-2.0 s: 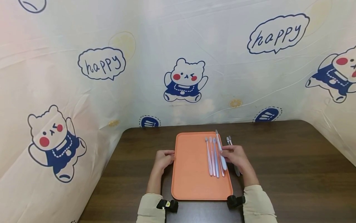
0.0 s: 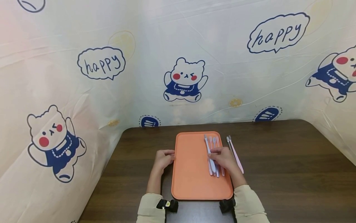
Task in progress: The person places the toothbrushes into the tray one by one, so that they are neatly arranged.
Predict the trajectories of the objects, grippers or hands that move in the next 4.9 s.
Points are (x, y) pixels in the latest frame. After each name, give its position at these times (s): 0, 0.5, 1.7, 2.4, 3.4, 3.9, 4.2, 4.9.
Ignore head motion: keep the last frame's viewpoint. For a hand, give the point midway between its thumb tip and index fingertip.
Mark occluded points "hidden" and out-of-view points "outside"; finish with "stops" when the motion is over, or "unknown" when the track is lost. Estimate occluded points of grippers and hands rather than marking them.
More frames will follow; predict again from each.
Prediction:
right hand: (205, 154) (203, 155) (208, 150) (212, 149) (221, 148) (228, 149) (230, 150) (233, 153)

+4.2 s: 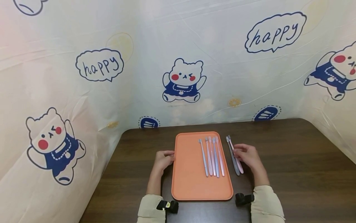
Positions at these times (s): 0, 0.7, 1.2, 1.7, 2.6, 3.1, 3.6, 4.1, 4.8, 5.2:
pink toothbrush: (236, 155) (236, 155) (236, 155) (235, 155) (237, 154) (237, 153) (237, 152) (236, 150) (231, 149) (229, 149)

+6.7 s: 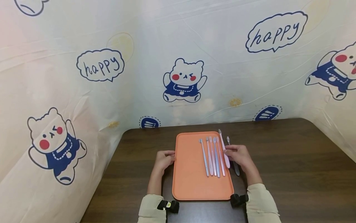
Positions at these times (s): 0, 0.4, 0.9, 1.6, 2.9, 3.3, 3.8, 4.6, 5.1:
pink toothbrush: (224, 150) (222, 151) (219, 151) (213, 153) (208, 156) stops
right hand: (220, 150) (217, 150) (214, 151) (209, 152) (203, 154) (206, 152) (211, 147) (214, 146) (220, 146)

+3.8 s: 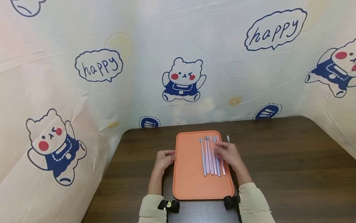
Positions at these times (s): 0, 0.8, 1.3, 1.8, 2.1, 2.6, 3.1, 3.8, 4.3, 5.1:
right hand: (211, 146) (214, 145) (220, 145) (225, 146) (227, 148) (229, 151) (229, 154) (229, 155) (229, 155) (228, 151)

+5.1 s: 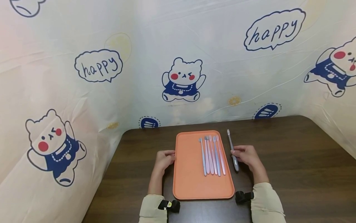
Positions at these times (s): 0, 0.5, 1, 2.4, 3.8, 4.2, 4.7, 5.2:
gray toothbrush: (233, 151) (231, 150) (229, 150) (224, 149) (219, 150) (218, 151) (216, 152) (215, 152)
right hand: (228, 151) (226, 150) (224, 149) (219, 149) (214, 149) (213, 150) (211, 151) (210, 151)

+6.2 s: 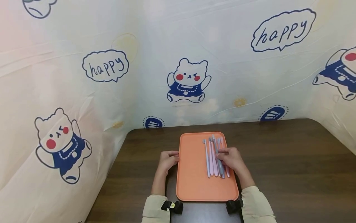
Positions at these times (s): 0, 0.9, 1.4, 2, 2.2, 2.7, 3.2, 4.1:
gray toothbrush: (217, 155) (214, 155) (210, 155) (206, 155) (205, 155) (203, 155) (203, 154) (202, 158)
right hand: (212, 154) (208, 154) (205, 155) (201, 154) (200, 154) (197, 154) (198, 154) (201, 152)

